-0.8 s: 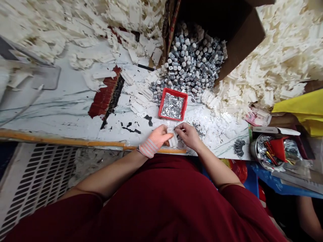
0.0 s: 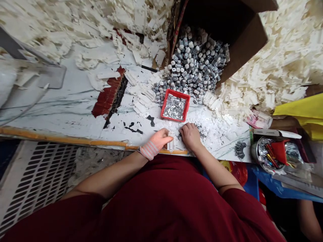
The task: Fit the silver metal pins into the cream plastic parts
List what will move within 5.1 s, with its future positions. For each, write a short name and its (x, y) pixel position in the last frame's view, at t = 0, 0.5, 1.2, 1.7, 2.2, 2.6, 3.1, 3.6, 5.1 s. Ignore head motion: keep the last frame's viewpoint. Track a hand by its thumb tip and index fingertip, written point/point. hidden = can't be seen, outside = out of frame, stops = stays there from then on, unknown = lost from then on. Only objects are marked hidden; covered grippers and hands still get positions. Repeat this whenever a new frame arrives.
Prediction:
cream plastic housing: (171, 144) (173, 144) (174, 144) (176, 141) (176, 139) (172, 141) (174, 132) (177, 138) (174, 142)
gray and white cylinder: hidden hidden hidden hidden hidden hidden (178, 130) (181, 137) (179, 143)
left hand: (173, 138)/(169, 138) (175, 139)/(171, 137) (177, 139)/(173, 136) (179, 136)/(174, 134) (177, 137)/(173, 135) (176, 136)/(172, 135) (179, 129)/(172, 127) (180, 134)/(179, 132) (177, 139)/(175, 135)
right hand: (180, 130)/(181, 130) (178, 135)/(179, 137) (200, 132)/(196, 129) (183, 130)/(182, 131) (181, 124)/(183, 126) (194, 103)/(192, 100) (178, 132)/(179, 134) (212, 118)/(211, 118) (200, 105)/(203, 102)

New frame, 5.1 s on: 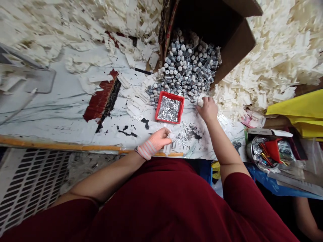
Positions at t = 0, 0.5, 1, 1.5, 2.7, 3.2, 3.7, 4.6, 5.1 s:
cream plastic housing: (169, 145) (168, 141) (166, 141) (166, 139) (169, 138) (164, 131) (164, 135) hidden hidden
gray and white cylinder: (174, 145) (173, 141) (172, 141) (171, 138) hidden hidden (170, 140) hidden hidden
cream plastic cover: hidden (201, 101) (194, 106) (186, 121) (172, 134) (164, 127) (165, 130) hidden hidden
left hand: (172, 141)/(170, 137) (172, 138)/(171, 134) (171, 137)/(169, 132) (169, 133)/(168, 131) (173, 140)/(172, 132) (167, 133)/(164, 122) (166, 136)/(166, 128) (129, 119)/(126, 120) (151, 135)/(149, 129)
right hand: (195, 107)/(198, 103) (215, 100)/(214, 96) (199, 102)/(202, 106) (187, 121)/(187, 123) (172, 134)/(178, 138) (164, 140)/(173, 140) (158, 145)/(163, 134) (197, 124)/(198, 123) (187, 124)/(184, 124)

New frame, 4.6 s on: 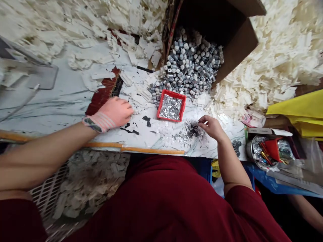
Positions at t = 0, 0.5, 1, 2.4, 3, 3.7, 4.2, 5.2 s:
cream plastic housing: hidden (149, 137) (172, 140) (168, 142) (173, 143) stops
left hand: (131, 117)/(128, 118) (153, 132)/(151, 127) (176, 134)/(172, 134) (174, 137)/(170, 135) (175, 139)/(171, 136) (176, 141)/(170, 139) stops
right hand: (198, 123)/(199, 122) (188, 123)/(185, 123) (181, 128)/(180, 129) (194, 126)/(191, 125) (177, 133)/(178, 136) (176, 135)/(176, 138) stops

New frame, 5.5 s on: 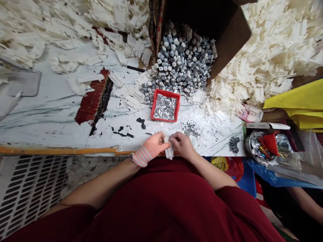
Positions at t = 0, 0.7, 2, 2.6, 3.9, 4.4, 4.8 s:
cream plastic housing: (169, 148) (166, 146) (167, 144) (161, 146) (165, 144) stops
left hand: (170, 144)/(164, 142) (170, 140)/(164, 139) (170, 140)/(164, 138) (163, 141)/(161, 139) (167, 140)/(163, 138) (169, 138)/(164, 136) (169, 138)/(166, 135)
right hand: (171, 139)/(171, 141) (194, 127)/(191, 125) (172, 135)/(174, 138) (174, 133)/(175, 134) (169, 135)/(170, 137) (171, 137)/(170, 136) (188, 119)/(187, 119)

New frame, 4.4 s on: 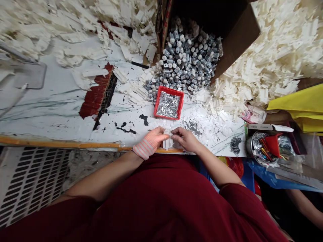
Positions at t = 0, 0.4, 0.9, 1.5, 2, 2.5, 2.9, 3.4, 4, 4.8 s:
cream plastic housing: (168, 141) (168, 140) (170, 140) (172, 139) (170, 139) (169, 141) (169, 142) (167, 140) (166, 128) (169, 134)
gray and white cylinder: hidden hidden hidden hidden hidden hidden hidden (190, 96) (171, 124) (174, 131)
left hand: (171, 136)/(166, 134) (172, 135)/(168, 133) (173, 136)/(169, 134) (174, 138)/(170, 134) (174, 135)/(173, 131) unknown
right hand: (173, 135)/(172, 134) (190, 117)/(189, 118) (175, 129)/(174, 131) (178, 129)/(178, 132) (199, 112)/(198, 112) (171, 132)/(171, 131) (187, 105)/(186, 104) (191, 97)/(190, 95) (172, 128)/(169, 128) (205, 99)/(204, 97)

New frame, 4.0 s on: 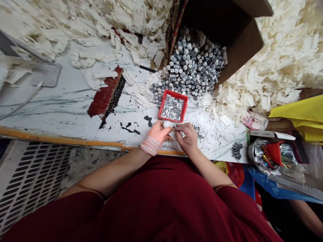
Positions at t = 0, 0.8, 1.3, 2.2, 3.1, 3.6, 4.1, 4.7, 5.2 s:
cream plastic housing: (170, 130) (172, 136) (172, 136) (170, 135) (173, 136) (168, 130) (170, 131) (114, 156) hidden
gray and white cylinder: (175, 126) (177, 134) (177, 134) hidden hidden hidden (176, 135) (120, 162) hidden
cream plastic cover: hidden (204, 104) (203, 102) (177, 132) (175, 132) (169, 126) (169, 126) (115, 154) hidden
left hand: (175, 128)/(169, 124) (176, 132)/(172, 129) (176, 131)/(172, 129) (174, 130)/(170, 128) (177, 137)/(177, 129) (171, 131)/(170, 122) (169, 130)/(170, 121) (136, 142)/(135, 139) (142, 107)/(138, 107)
right hand: (175, 131)/(172, 131) (207, 104)/(206, 102) (206, 104)/(205, 103) (181, 135)/(183, 135) (177, 132)/(180, 136) (168, 138)/(176, 135) (165, 139)/(172, 128) (173, 136)/(176, 127) (198, 121)/(199, 120)

